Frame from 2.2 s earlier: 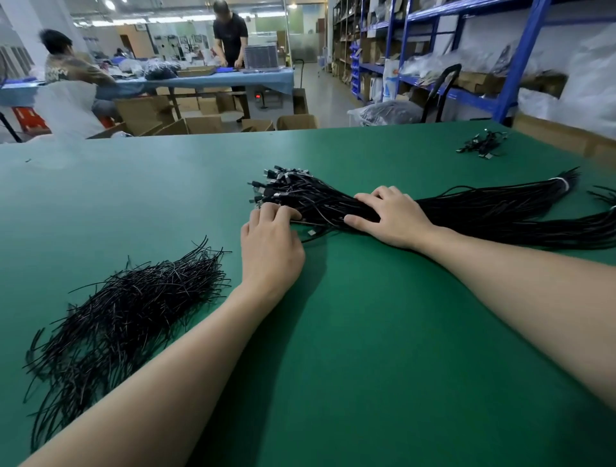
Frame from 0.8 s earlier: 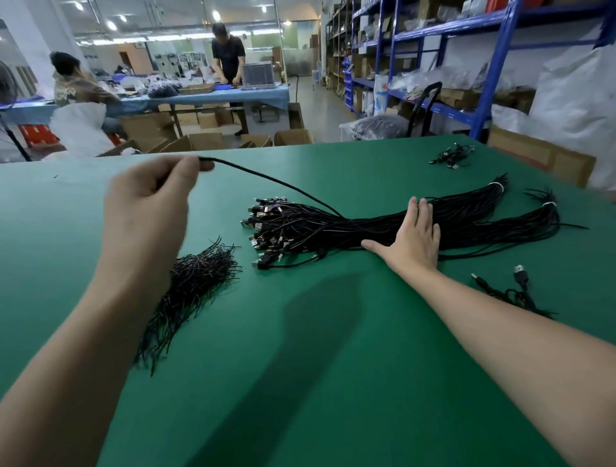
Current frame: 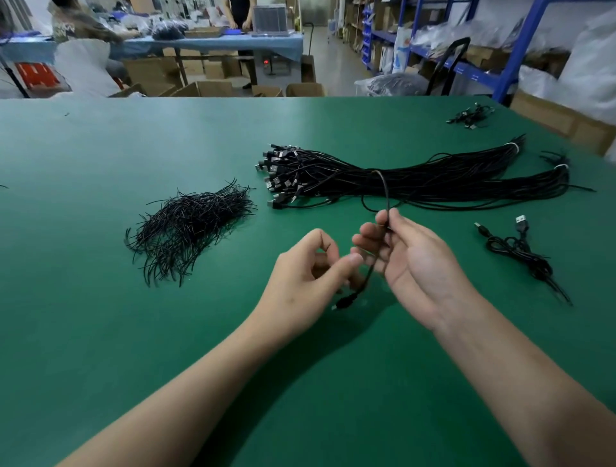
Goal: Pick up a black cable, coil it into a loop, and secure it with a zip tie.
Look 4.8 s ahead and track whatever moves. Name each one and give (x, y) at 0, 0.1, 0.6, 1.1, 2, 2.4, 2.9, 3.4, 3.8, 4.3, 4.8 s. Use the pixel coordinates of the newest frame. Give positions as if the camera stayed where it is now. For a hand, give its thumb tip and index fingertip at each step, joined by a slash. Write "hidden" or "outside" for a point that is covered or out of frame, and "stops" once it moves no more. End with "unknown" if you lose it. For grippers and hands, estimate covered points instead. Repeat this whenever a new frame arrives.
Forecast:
black USB cable: (387, 217) (390, 224) (345, 258) (360, 220) (362, 255) (385, 228) (358, 248) (385, 225) (374, 240) (372, 278) (375, 275)
left hand: (351, 254)/(332, 264) (337, 248)/(332, 250) (333, 246)/(329, 245) (327, 242)/(342, 232) (351, 244)/(325, 253) (360, 257)/(386, 275) (351, 242)/(339, 248) (363, 259)/(382, 271) (361, 262)/(353, 265) (367, 275)/(369, 258) (361, 278)/(357, 281)
right hand: (388, 211)/(373, 220) (390, 215)/(380, 229) (346, 251)/(357, 282) (390, 204)/(396, 227) (358, 233)/(346, 284) (380, 165)/(351, 178) (355, 228)/(359, 270) (378, 181)/(356, 191) (364, 235)/(363, 253) (369, 286)/(365, 313) (373, 276)/(379, 290)

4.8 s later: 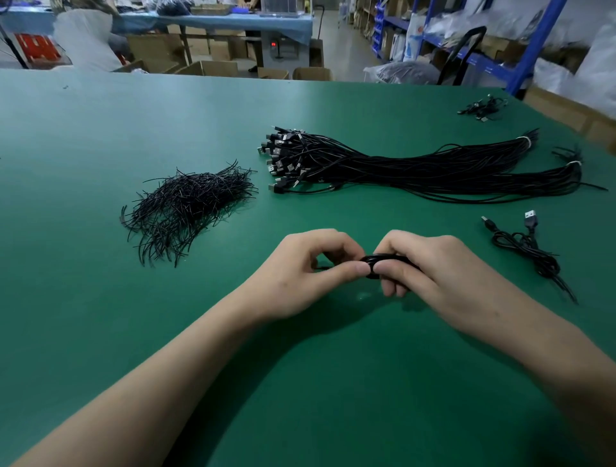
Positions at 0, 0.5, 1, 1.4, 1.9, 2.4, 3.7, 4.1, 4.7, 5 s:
black USB cable: (377, 263) (378, 289) (377, 262) (369, 236) (380, 243) (379, 243) (348, 253) (340, 256) (354, 251) (353, 251)
left hand: (363, 266)/(359, 269) (370, 302)/(364, 311) (370, 268)/(372, 288) (364, 247)/(378, 249) (372, 259)/(378, 279) (375, 247)/(372, 207) (358, 243)/(359, 259) (345, 235)/(345, 254) (262, 189)/(262, 190) (241, 188)/(220, 202)
right hand: (376, 265)/(382, 278) (369, 293)/(384, 285) (394, 236)/(407, 229) (369, 208)/(333, 242) (378, 207)/(364, 248) (360, 242)/(355, 267) (347, 260)/(356, 291) (344, 263)/(345, 291) (357, 256)/(355, 284) (353, 256)/(352, 284)

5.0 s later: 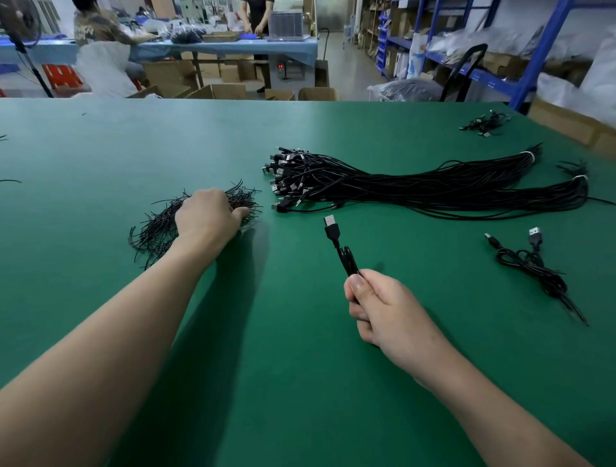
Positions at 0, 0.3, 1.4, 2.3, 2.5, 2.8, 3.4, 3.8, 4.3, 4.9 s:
black USB cable: (352, 271) (353, 271) (352, 269) (340, 276) (342, 283) (339, 293) (324, 280) (332, 276) (323, 280) (335, 295)
black twist tie: hidden hidden (362, 260) (349, 270) (355, 277) (352, 295) (333, 277) (341, 275) (330, 276) (340, 289)
left hand: (245, 208)/(225, 222) (236, 214)/(225, 214) (340, 281)/(346, 275) (332, 288)/(339, 277) (337, 291)/(343, 289) (341, 297)/(349, 299) (326, 282)/(330, 287) (331, 277)/(340, 286) (322, 275)/(336, 286) (337, 290)/(346, 301)
right hand: (353, 276)/(352, 305) (353, 277)/(354, 306) (350, 272)/(344, 293) (337, 284)/(332, 310) (338, 290)/(335, 319) (336, 295)/(339, 333) (327, 297)/(314, 320) (334, 290)/(330, 315) (338, 282)/(350, 279) (340, 290)/(345, 293)

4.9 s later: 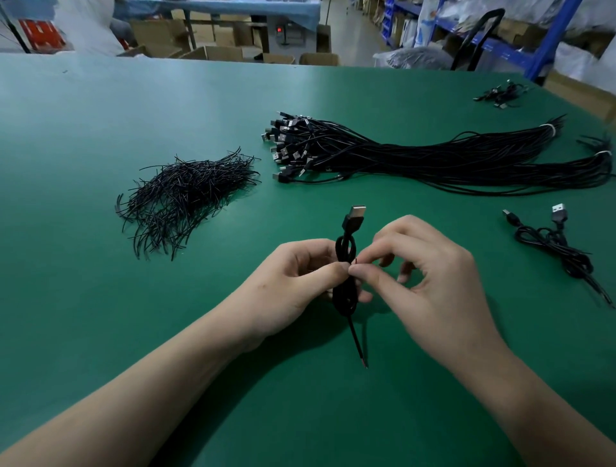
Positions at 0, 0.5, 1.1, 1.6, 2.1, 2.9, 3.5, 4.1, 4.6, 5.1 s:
black USB cable: (346, 272) (350, 266) (363, 265) (363, 263) (380, 262) (364, 270) (375, 248) (378, 257) (363, 266) (359, 264)
black twist tie: (352, 265) (359, 259) (369, 263) (374, 247) (375, 261) (366, 257) (376, 249) (374, 258) (364, 253) (368, 261)
left hand: (347, 266)/(357, 278) (350, 264)/(356, 262) (357, 266)/(360, 260) (351, 239)/(354, 277) (362, 256)/(354, 250) (363, 264)/(358, 277) (353, 236)/(350, 250) (365, 257)/(358, 255) (361, 246)/(354, 281) (360, 261)/(352, 261)
right hand: (352, 266)/(359, 269) (361, 257)/(365, 266) (374, 256)/(393, 282) (373, 244)/(401, 280) (375, 267)/(389, 285) (370, 241)/(393, 282) (385, 230)/(399, 273) (368, 251)/(391, 281) (373, 242)/(390, 277) (371, 246)/(385, 283)

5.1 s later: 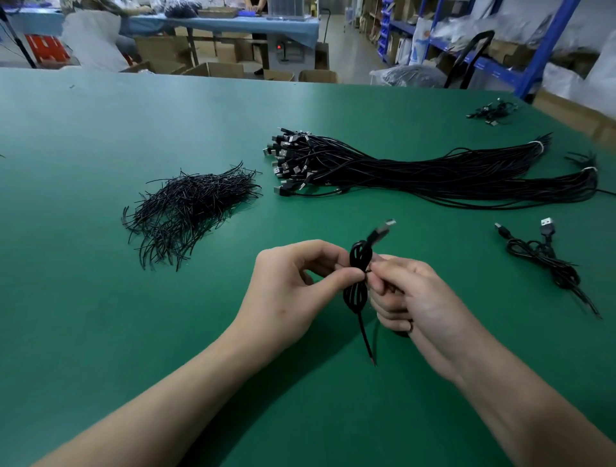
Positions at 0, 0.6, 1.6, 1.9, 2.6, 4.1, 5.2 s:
black USB cable: (358, 275) (379, 268) (557, 261) (557, 261) hidden hidden hidden
black twist tie: (366, 272) (384, 261) hidden hidden hidden hidden hidden
black USB cable: hidden hidden (348, 195) (382, 198) (360, 194) (363, 182) (369, 165)
left hand: (359, 273)/(351, 272) (358, 253)/(369, 268) (333, 200)/(332, 197) (359, 204)/(359, 211) (309, 208)/(313, 220) (351, 180)/(348, 186) unknown
right hand: (369, 258)/(382, 294) (360, 262)/(372, 264) (437, 234)/(435, 226) (396, 208)/(425, 174) (404, 188)/(413, 166) (364, 174)/(364, 207) (383, 174)/(411, 217)

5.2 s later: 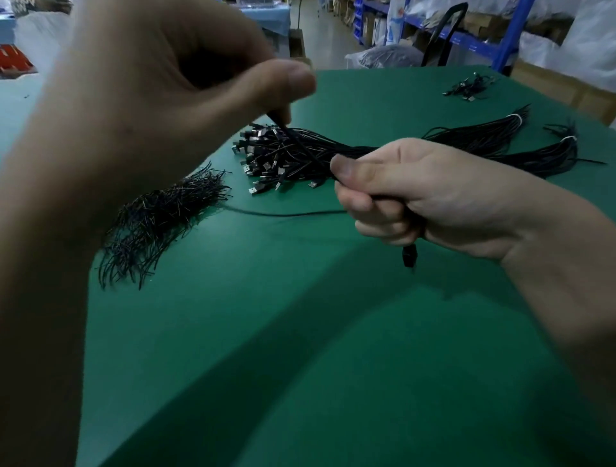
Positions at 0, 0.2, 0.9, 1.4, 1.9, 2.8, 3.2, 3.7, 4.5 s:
black USB cable: (318, 159) (324, 197) (387, 179) (387, 164) (367, 144) (373, 177) (359, 140) (388, 136) (351, 195)
right hand: (335, 168)/(370, 214) (328, 195)/(323, 238) (397, 85)/(365, 94) (378, 136)/(358, 160) (364, 117)/(352, 150) (358, 134)/(355, 182) (362, 118)/(327, 139) (382, 103)/(357, 124) (346, 203)/(340, 241)

